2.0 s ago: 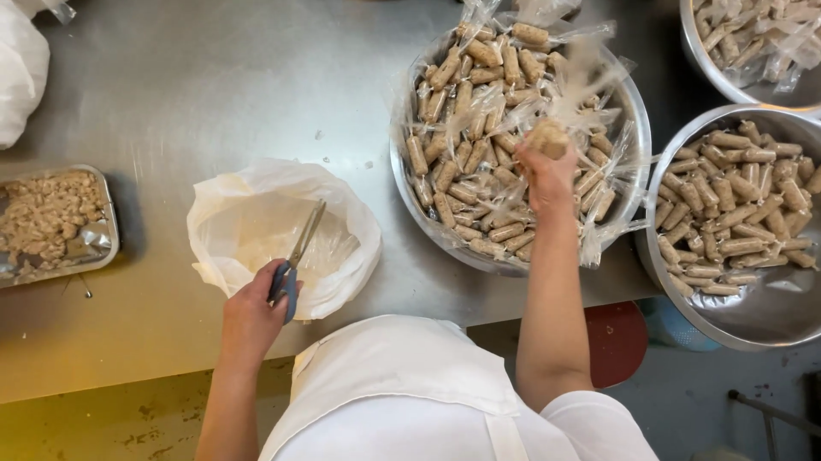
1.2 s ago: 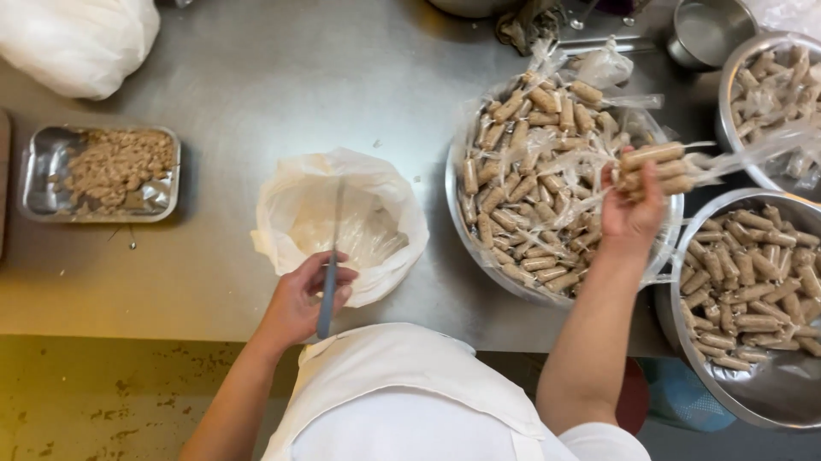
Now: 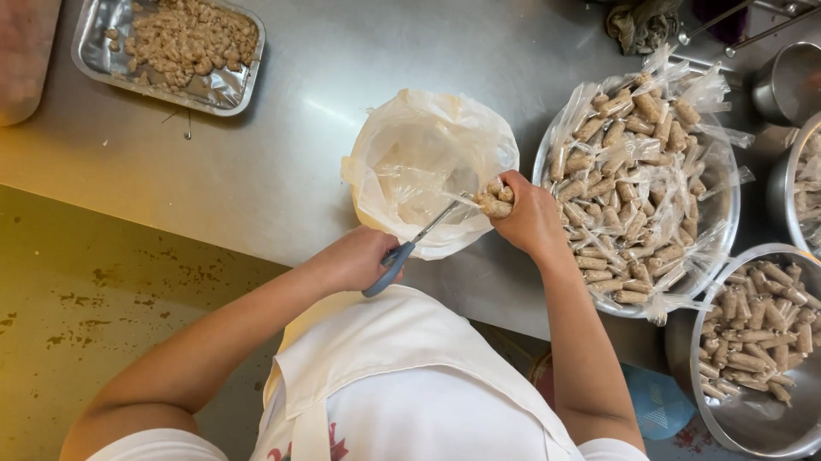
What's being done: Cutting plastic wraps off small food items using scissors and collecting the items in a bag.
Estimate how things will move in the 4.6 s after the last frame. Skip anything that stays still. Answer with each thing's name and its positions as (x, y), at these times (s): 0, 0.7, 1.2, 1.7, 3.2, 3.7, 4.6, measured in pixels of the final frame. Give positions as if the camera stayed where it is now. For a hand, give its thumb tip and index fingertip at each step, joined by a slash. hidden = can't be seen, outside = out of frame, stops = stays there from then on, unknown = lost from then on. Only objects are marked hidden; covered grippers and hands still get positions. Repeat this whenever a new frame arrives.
blue-handled scissors: (412, 243) (410, 242) (407, 246) (399, 237) (455, 250) (445, 241) (432, 241)
bunch of wrapped sausages: (495, 199) (482, 195) (466, 204) (458, 215) (524, 178) (527, 180) (511, 190)
left hand: (404, 277)/(394, 268) (395, 279)/(398, 273) (400, 280)/(390, 266) (392, 266)/(393, 265) (457, 279)/(458, 291) (446, 267)/(443, 280) (434, 272)/(431, 280)
right hand: (492, 215)/(493, 188) (488, 205)/(489, 182) (480, 214)/(477, 192) (471, 224)/(466, 208) (525, 170)/(520, 153) (531, 170)/(528, 154) (497, 175)/(520, 177)

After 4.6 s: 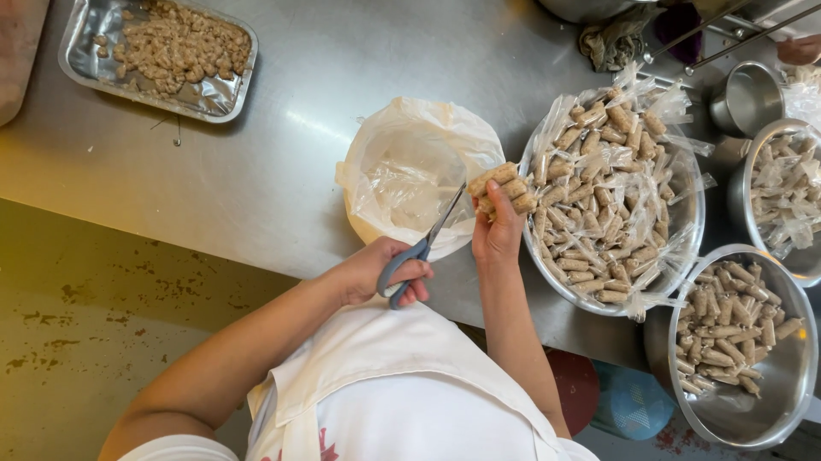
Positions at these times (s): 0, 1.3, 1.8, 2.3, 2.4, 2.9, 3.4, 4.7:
blue-handled scissors: (428, 239) (429, 253) (422, 253) (391, 250) (390, 250) (387, 238) (368, 197) (404, 63)
bowl lined with white plastic bag: (421, 178) (421, 178) (447, 187) (428, 189) stops
bunch of wrapped sausages: (502, 191) (487, 225) (532, 244) (465, 222) (460, 223) (474, 228) (777, 356) hidden
left hand: (432, 269)/(428, 278) (420, 285)/(414, 291) (411, 290)/(412, 294) (377, 290)/(364, 281) (379, 288)/(365, 277) (380, 269)/(379, 268) (366, 229)/(369, 218) (415, 104)/(409, 90)
right hand: (488, 177)/(510, 179) (458, 225)/(484, 206) (501, 226)/(537, 225) (444, 233)/(464, 208) (442, 233)/(461, 209) (457, 239)/(473, 215) (790, 326)/(795, 380) (513, 180)/(523, 162)

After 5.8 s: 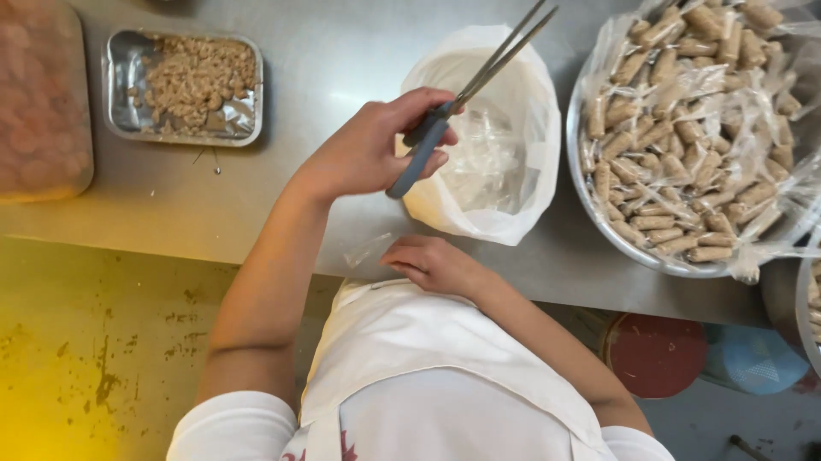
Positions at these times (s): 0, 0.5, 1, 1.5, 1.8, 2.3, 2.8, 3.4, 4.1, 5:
blue-handled scissors: (452, 106) (351, 157) (431, 178) (463, 198) (483, 196) (475, 188) (499, 186) (502, 167) (506, 234) (462, 115)
bunch of wrapped sausages: hidden hidden (611, 172) (646, 114) (749, 105) outside (761, 105) (681, 73) (602, 157) (557, 169)
clear plastic scrap: (367, 250) (423, 199) hidden hidden hidden hidden hidden hidden hidden hidden
left hand: (441, 160)/(455, 113) (349, 207)/(353, 160) (428, 222)/(438, 177) (468, 234)/(471, 191) (489, 231)/(485, 191) (480, 222)/(472, 180) (494, 215)/(496, 178) (521, 208)/(513, 181) (501, 274)/(491, 249) (437, 177)/(453, 132)
right hand: (392, 267)/(382, 265) (456, 196)/(452, 190) (591, 182)/(600, 177) (628, 114)/(654, 118) (735, 110)/(760, 97) (805, 132)/outside (744, 135)/(764, 111) (666, 96)/(698, 77) (573, 187)/(586, 142) (539, 196)/(553, 138)

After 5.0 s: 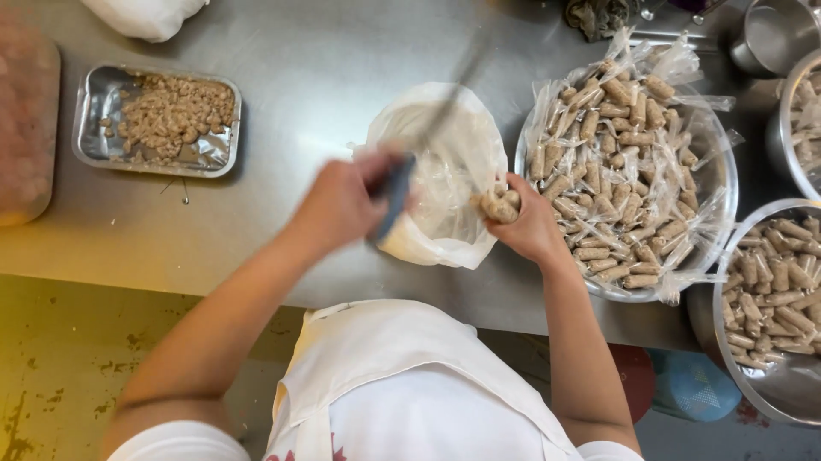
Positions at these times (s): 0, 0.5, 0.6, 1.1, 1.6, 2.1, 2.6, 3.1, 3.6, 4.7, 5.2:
blue-handled scissors: (413, 154) (421, 245) (421, 246) (419, 247) (421, 246) (416, 251) (439, 253) (459, 249) (446, 245) (429, 235) (435, 247)
bunch of wrapped sausages: (499, 205) (490, 192) (487, 195) (482, 198) (483, 207) (489, 211) (557, 161) (533, 166) (529, 173) (508, 179) (490, 178)
left hand: (392, 206)/(405, 168) (415, 281)/(407, 268) (411, 282)/(405, 272) (410, 288)/(405, 285) (415, 283)/(404, 284) (410, 288)/(400, 286) (437, 285)/(442, 293) (462, 283)/(459, 293) (449, 273)/(450, 285) (435, 260)/(433, 273) (439, 279)/(435, 289)
right hand: (485, 228)/(495, 178) (493, 198)/(502, 162) (495, 199)/(498, 166) (499, 199)/(492, 169) (498, 206)/(490, 181) (504, 208)/(491, 188) (549, 159)/(548, 147) (523, 163)/(525, 144) (518, 166)/(522, 151) (494, 173)/(500, 164) (472, 166)/(488, 163)

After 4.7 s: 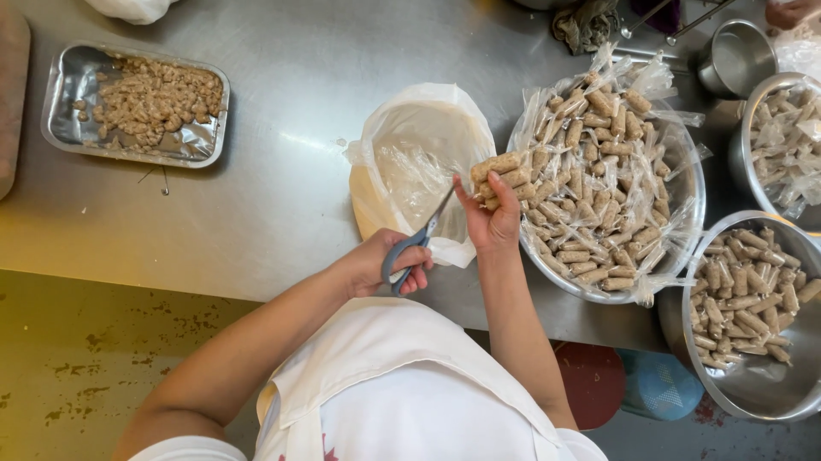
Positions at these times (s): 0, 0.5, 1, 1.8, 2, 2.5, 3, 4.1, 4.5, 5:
blue-handled scissors: (426, 232) (431, 244) (392, 232) (409, 209) (401, 209) (405, 196) (408, 189) (459, 235) (425, 248) (416, 250)
bunch of wrapped sausages: (502, 181) (486, 178) (674, 241) hidden hidden hidden hidden hidden hidden hidden
bunch of wrapped sausages: hidden hidden hidden (623, 116) (629, 117) (630, 158) (652, 97) (536, 187) (508, 195) (493, 196)
left hand: (431, 256)/(429, 269) (434, 275)/(430, 286) (401, 249)/(402, 262) (417, 231)/(422, 242) (414, 228)/(417, 236) (418, 218)/(418, 226) (420, 211)/(421, 220) (466, 271)/(447, 259) (422, 283)/(405, 276) (410, 285)/(391, 278)
right hand: (489, 174)/(493, 166) (469, 165)/(484, 164) (684, 236)/(700, 230) (614, 116)/(633, 119) (633, 139)/(642, 120) (629, 178)/(631, 162) (648, 109)/(657, 92) (514, 207)/(524, 186) (495, 220)/(503, 189) (489, 221)/(489, 190)

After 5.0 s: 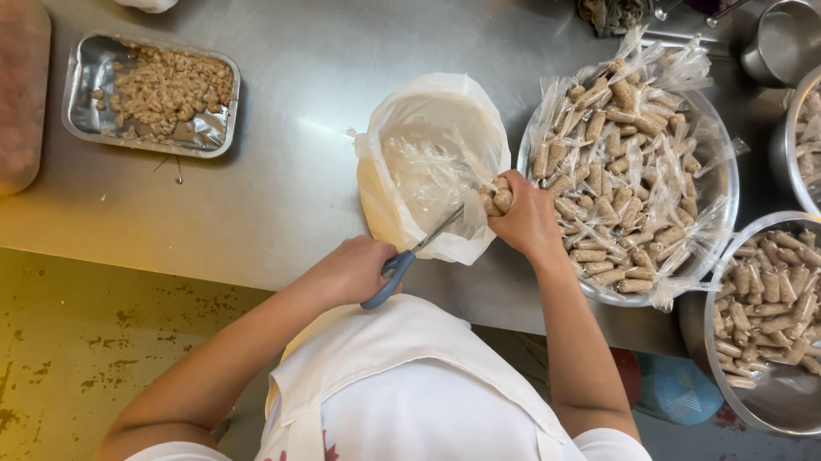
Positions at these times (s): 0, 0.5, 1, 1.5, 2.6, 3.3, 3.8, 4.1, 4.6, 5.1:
blue-handled scissors: (413, 251) (415, 243) (409, 251) (394, 241) (453, 259) (447, 252) (444, 246) (446, 251) (443, 244) (436, 242)
bunch of wrapped sausages: (496, 196) (478, 209) (467, 215) (466, 218) (515, 180) (510, 179) (511, 177) (506, 181) (509, 181) (503, 190)
left hand: (405, 286)/(388, 278) (407, 276)/(393, 277) (395, 287)/(391, 286) (390, 272)/(388, 275) (456, 293)/(453, 303) (447, 287)/(445, 296) (444, 282)/(442, 291) (448, 285)/(445, 296) (447, 276)/(445, 288) (440, 269)/(439, 283)
right hand: (491, 222)/(493, 189) (484, 232)/(480, 204) (480, 237)/(478, 212) (469, 239)/(469, 211) (512, 174)/(518, 163) (504, 170)/(508, 164) (504, 170)/(505, 164) (503, 173)/(505, 168) (503, 171)/(508, 165) (495, 180)/(507, 178)

